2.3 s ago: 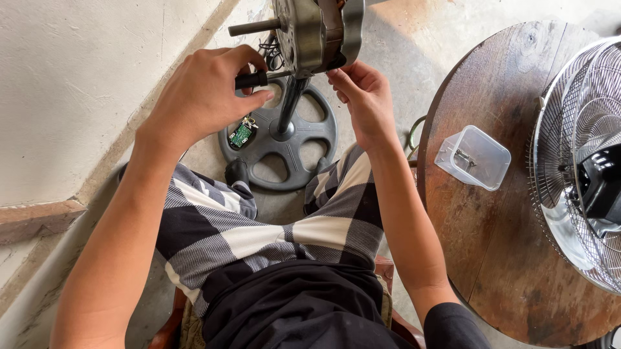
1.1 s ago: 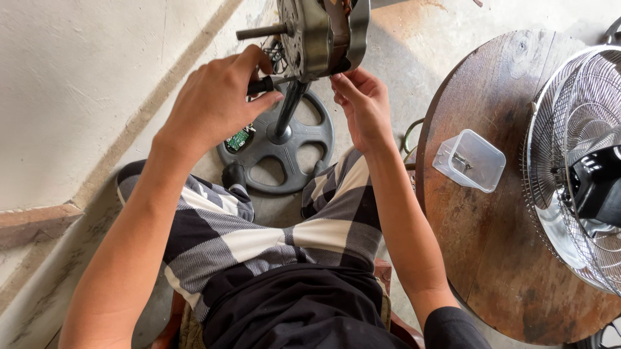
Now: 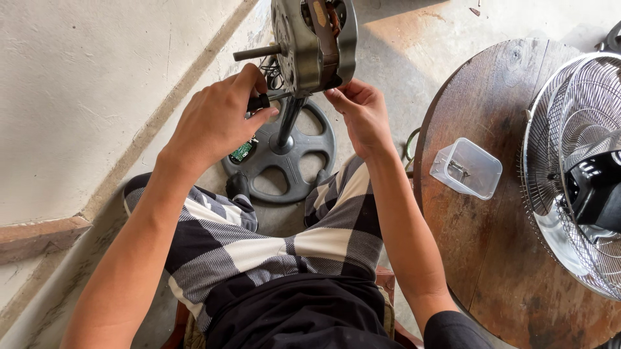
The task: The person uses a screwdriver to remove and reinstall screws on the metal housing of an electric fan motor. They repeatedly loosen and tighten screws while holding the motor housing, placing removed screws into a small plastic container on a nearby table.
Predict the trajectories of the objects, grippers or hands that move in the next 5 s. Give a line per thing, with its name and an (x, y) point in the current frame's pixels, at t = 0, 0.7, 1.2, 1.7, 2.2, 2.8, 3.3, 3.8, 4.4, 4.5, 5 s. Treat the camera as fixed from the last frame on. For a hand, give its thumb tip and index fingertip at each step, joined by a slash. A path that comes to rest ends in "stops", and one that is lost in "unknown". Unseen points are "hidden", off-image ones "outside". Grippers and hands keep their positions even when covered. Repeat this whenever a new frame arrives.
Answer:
left hand: (275, 113)/(259, 93) (280, 108)/(260, 100) (273, 105)/(260, 91) (275, 106)/(262, 92) (279, 104)/(265, 94) (281, 102)/(267, 99) (277, 102)/(266, 102) (286, 100)/(276, 97) stops

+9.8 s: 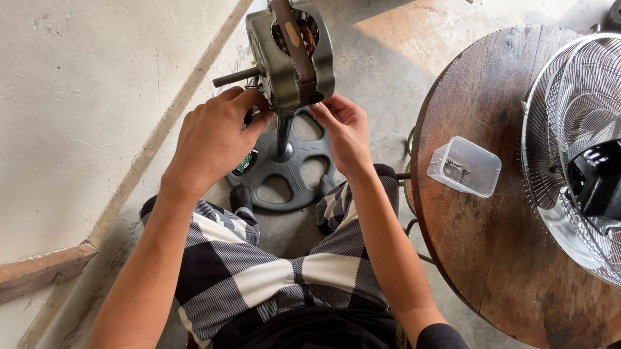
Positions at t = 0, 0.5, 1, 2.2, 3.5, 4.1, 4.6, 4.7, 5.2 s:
short black-handled screwdriver: (250, 116) (249, 116) (248, 121) (303, 191) (326, 225) (344, 254) (349, 251) (355, 249) (406, 259)
small metal nut: hidden hidden hidden (335, 188) (365, 223) (382, 245) (383, 249) (389, 248) (433, 265)
left hand: (270, 115)/(261, 114) (270, 113)/(263, 115) (268, 121)/(261, 123) (330, 190)/(329, 189) (359, 227)/(359, 217) (381, 252)/(375, 245) (378, 251)/(382, 250) (384, 249)/(389, 252) (440, 271)/(435, 267)
right hand: (315, 104)/(309, 98) (315, 102)/(308, 99) (318, 108)/(311, 106) (336, 190)/(343, 181) (367, 226)/(379, 218) (383, 251)/(395, 239) (386, 259)/(402, 251) (392, 262)/(407, 252) (440, 274)/(454, 268)

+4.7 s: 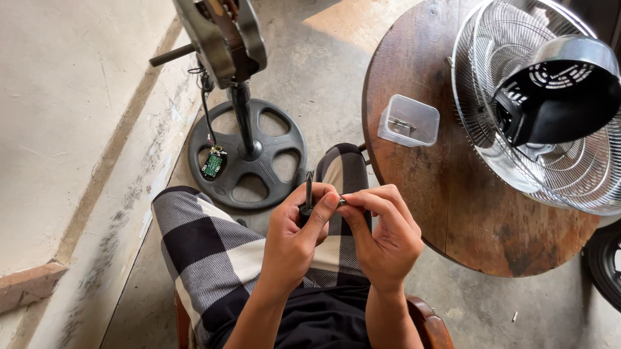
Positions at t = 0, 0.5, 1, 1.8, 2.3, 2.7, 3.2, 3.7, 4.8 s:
short black-handled screwdriver: (307, 204) (362, 211) (383, 192) (384, 181) (385, 181) (382, 182) (305, 189) (198, 162) (203, 132)
small metal nut: (342, 201) (394, 214) (409, 196) (401, 184) stops
left hand: (331, 197)/(340, 202) (394, 215)/(390, 214) (408, 194)/(411, 190) (398, 182)/(398, 174) (399, 181)/(397, 175) (398, 182)/(395, 175) (322, 186)/(315, 177) (208, 160)/(205, 162) (224, 124)/(217, 127)
right hand: (340, 207)/(351, 194) (395, 219)/(405, 210) (415, 197)/(423, 188) (407, 185)/(414, 178) (405, 186)/(412, 179) (412, 188)/(417, 181) (364, 195)/(368, 186) (274, 142)/(270, 134) (263, 105)/(261, 105)

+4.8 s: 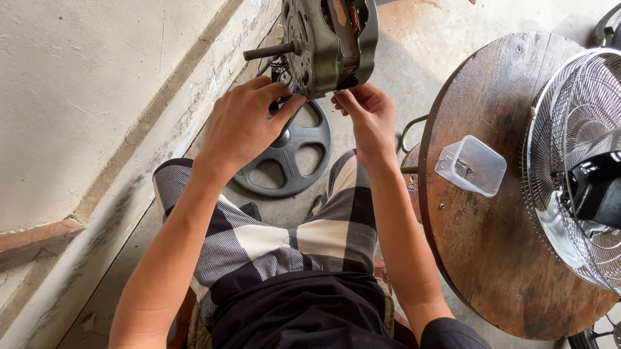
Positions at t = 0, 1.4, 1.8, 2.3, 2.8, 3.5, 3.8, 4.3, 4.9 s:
short black-handled screwdriver: (276, 105) (280, 93) (275, 101) (273, 91) (273, 88) (288, 91) (288, 89) (278, 90) (277, 89)
left hand: (303, 102)/(289, 103) (310, 95)/(300, 94) (289, 117)/(275, 87) (288, 108)/(275, 87) (289, 97)/(277, 100) (286, 83)/(270, 100) (284, 82)/(268, 109) (296, 93)/(293, 81) (297, 92)/(293, 83)

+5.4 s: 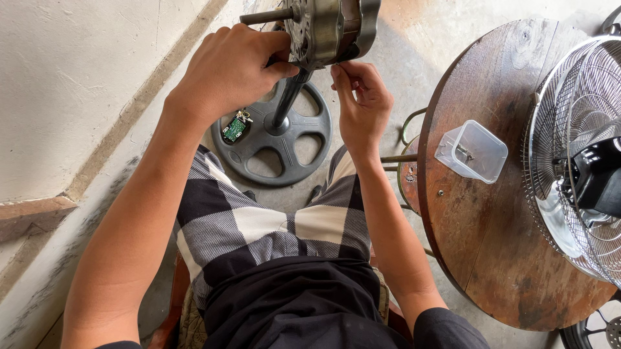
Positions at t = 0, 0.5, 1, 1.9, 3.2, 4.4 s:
short black-handled screwdriver: (274, 60) (278, 60) (288, 62) (284, 60) (273, 76) (288, 65)
left hand: (295, 68)/(286, 64) (293, 65)/(286, 72) (292, 64)/(289, 72) (291, 66)/(288, 78) (290, 91)/(272, 76) (280, 61)/(280, 77)

